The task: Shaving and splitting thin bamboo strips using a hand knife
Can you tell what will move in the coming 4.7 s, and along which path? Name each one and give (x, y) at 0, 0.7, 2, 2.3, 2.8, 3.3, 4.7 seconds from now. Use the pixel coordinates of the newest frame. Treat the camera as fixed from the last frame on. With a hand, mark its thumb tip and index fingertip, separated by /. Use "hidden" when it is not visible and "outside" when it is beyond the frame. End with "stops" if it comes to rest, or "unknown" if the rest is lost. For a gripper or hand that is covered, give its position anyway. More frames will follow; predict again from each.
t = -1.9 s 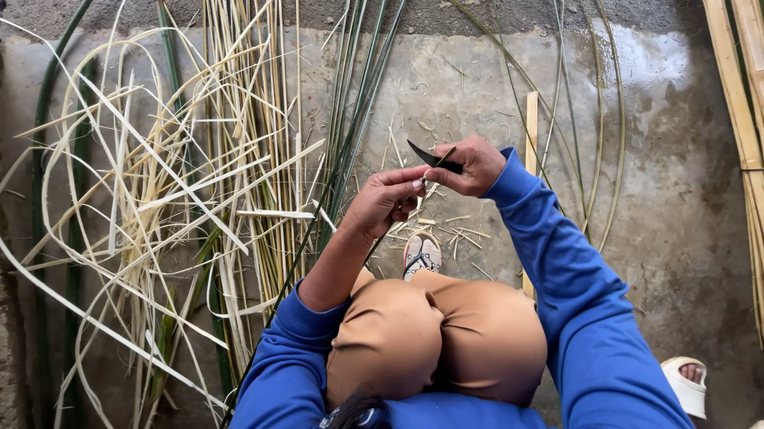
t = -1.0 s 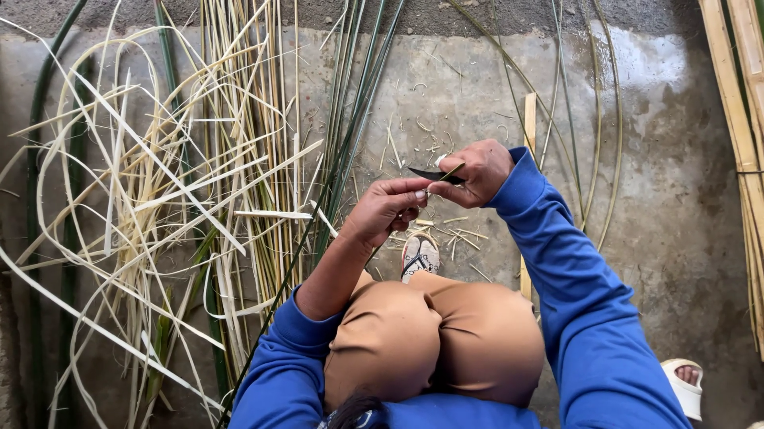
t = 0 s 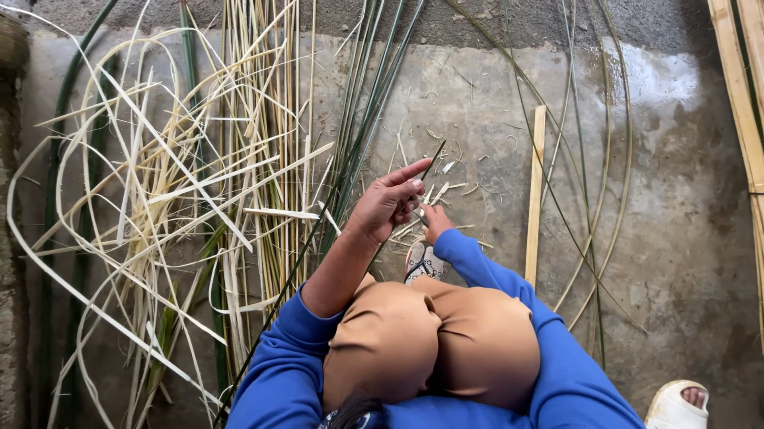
left hand: (420, 182)/(424, 161) (416, 179)/(420, 159) (423, 129)/(411, 170) (413, 127)/(410, 168) (395, 120)/(399, 160) (389, 117)/(397, 154) (396, 113)/(405, 142)
right hand: (424, 231)/(421, 205) (441, 149)/(439, 139) (428, 173)/(432, 168) (437, 172)/(441, 170) (437, 173)/(446, 169) (422, 187)/(424, 177) (410, 187)/(413, 178)

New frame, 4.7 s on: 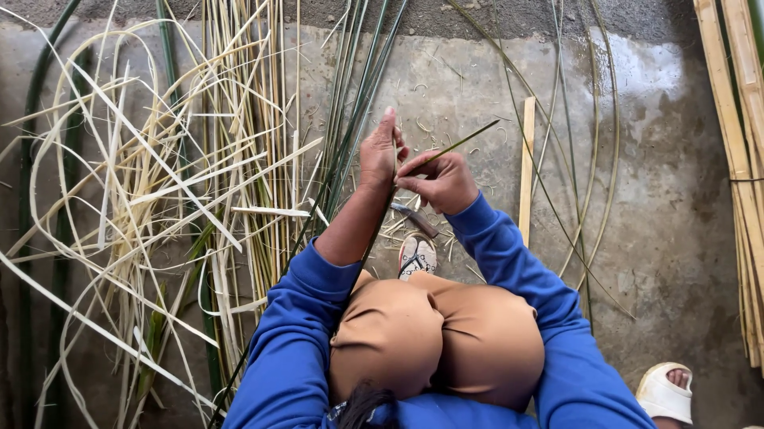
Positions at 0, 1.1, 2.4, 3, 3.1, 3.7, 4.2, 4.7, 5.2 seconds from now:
long thin green bamboo strip: (394, 186) (399, 175) (386, 186) (402, 162) (400, 162) (398, 173) (399, 156) (391, 179) (410, 157)
left hand: (387, 108)/(396, 137) (385, 86)/(397, 118) (364, 89)/(383, 119) (400, 91)/(410, 124) (396, 90)/(407, 122) (378, 75)/(391, 99) (390, 93)/(399, 124) (363, 82)/(381, 111) (421, 105)/(424, 135)
right hand: (402, 183)/(405, 174) (400, 170)/(409, 160) (462, 181)/(468, 174) (425, 147)/(429, 138) (425, 146)/(427, 139) (417, 166)/(414, 156) (412, 149)/(414, 137) (400, 180)/(403, 167) (422, 159)/(427, 147)

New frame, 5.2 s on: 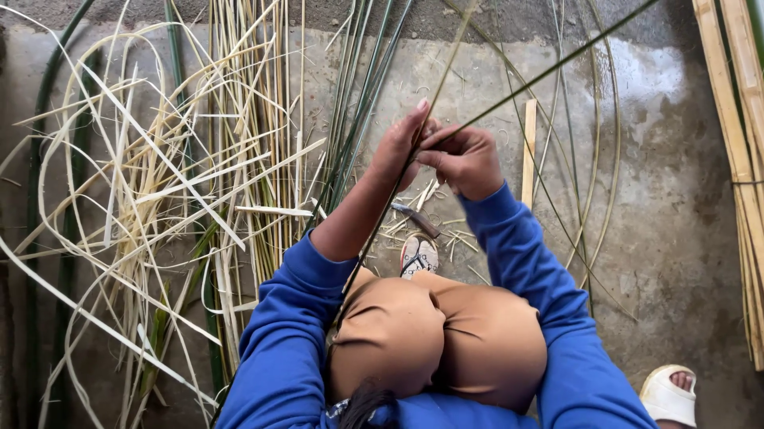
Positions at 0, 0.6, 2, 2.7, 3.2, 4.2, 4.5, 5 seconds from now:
long thin green bamboo strip: (412, 157) (396, 175) (389, 180) (406, 145) (395, 169) (407, 148) (401, 159) (415, 134)
left hand: (422, 105)/(425, 136) (379, 81)/(390, 112) (375, 72)/(390, 99) (398, 75)/(409, 102) (373, 64)/(385, 86) (397, 62)/(409, 82) (398, 58)/(408, 80) (407, 68)/(419, 96)
right hand: (423, 159)/(429, 147) (407, 180)/(411, 167) (397, 180)/(402, 168) (413, 133)/(421, 122) (405, 169)/(409, 160) (415, 146)/(422, 135) (411, 162)/(415, 151) (422, 119)/(432, 109)

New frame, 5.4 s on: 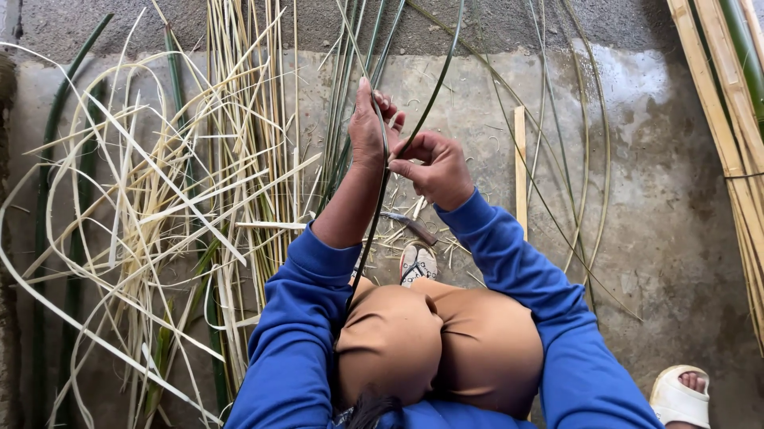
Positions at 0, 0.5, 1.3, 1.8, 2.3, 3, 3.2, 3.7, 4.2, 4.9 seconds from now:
long thin green bamboo strip: (387, 169) (408, 138) (387, 175) (388, 162) (375, 179) (379, 167) (376, 180) (394, 145) (390, 156) (384, 150)
left hand: (359, 77)/(376, 102) (387, 81)/(400, 107) (394, 86)/(399, 106) (375, 75)/(385, 102) (366, 71)/(377, 95) (352, 82)/(367, 105) (344, 80)/(359, 103) (390, 97)/(396, 122) (373, 80)/(385, 107) (374, 82)/(393, 108)
right hand: (389, 164)/(399, 151) (414, 124)/(424, 115) (396, 180)/(400, 166) (388, 153)/(398, 138) (379, 177)/(385, 164) (379, 159)/(387, 146) (379, 178)/(384, 163) (397, 137)/(404, 123) (392, 147)/(400, 133) (392, 146)/(396, 136)

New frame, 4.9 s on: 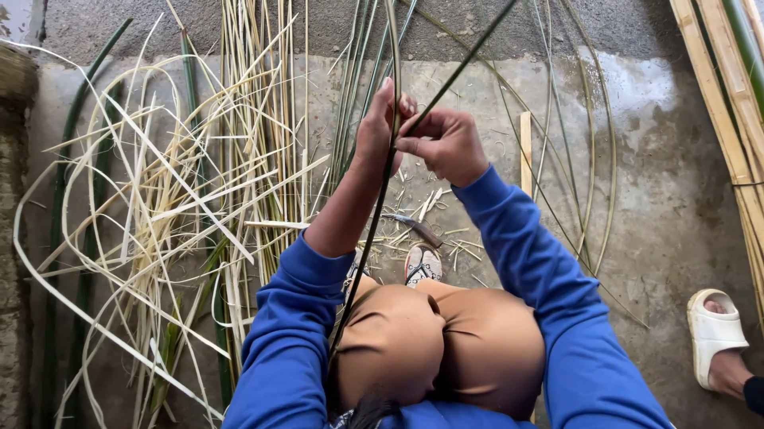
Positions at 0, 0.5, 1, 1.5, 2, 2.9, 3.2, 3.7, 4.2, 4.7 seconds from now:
long thin green bamboo strip: (393, 150) (388, 157) (380, 167) (389, 139) (380, 191) (388, 170) (382, 187) (387, 150) (377, 178) (382, 137)
left hand: (385, 82)/(403, 109) (363, 79)/(379, 99) (370, 77)/(383, 97) (370, 84)/(386, 106) (355, 80)/(370, 99) (370, 100)/(382, 119) (355, 94)/(367, 113) (372, 89)/(381, 114) (365, 72)/(378, 87) (366, 86)/(377, 103)
right hand: (401, 146)/(406, 136) (394, 153)/(400, 141) (385, 165)/(389, 155) (392, 130)/(400, 119) (380, 195)/(385, 180) (388, 162)/(397, 150) (388, 183)/(397, 172) (392, 144)/(400, 131) (385, 177)/(389, 166) (388, 129)/(398, 119)

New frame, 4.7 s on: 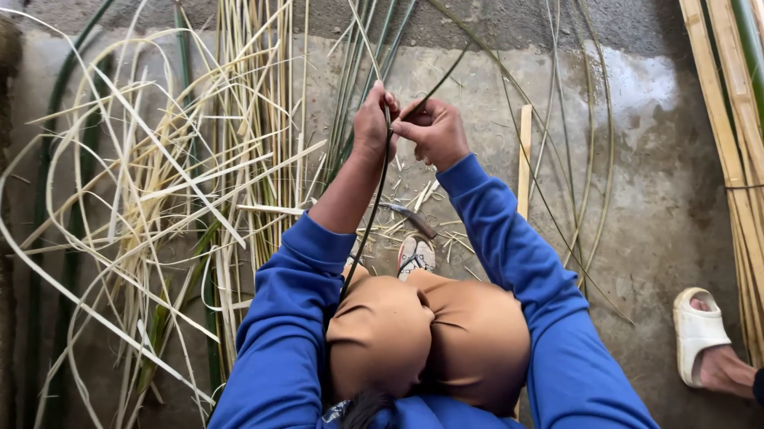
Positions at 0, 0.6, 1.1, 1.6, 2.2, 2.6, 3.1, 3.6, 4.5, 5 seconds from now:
long thin green bamboo strip: (389, 135) (377, 180) (395, 152) (398, 159) (398, 154) (406, 129) (402, 141) (382, 171) (367, 200) (357, 230)
left hand: (374, 80)/(385, 99) (353, 78)/(364, 92) (393, 101)/(403, 124) (377, 85)/(390, 107) (404, 117)/(406, 136) (398, 86)/(410, 106) (374, 83)/(391, 101) (369, 82)/(386, 101) (310, 122)/(331, 132) (292, 144)/(313, 150)
right hand: (396, 127)/(406, 116) (389, 179)/(393, 170) (400, 142)/(411, 133) (402, 151)/(413, 142) (402, 144)/(412, 136) (409, 116)/(417, 108) (409, 132)/(414, 122) (391, 170)/(397, 160) (386, 185)/(391, 170) (394, 198)/(393, 189)

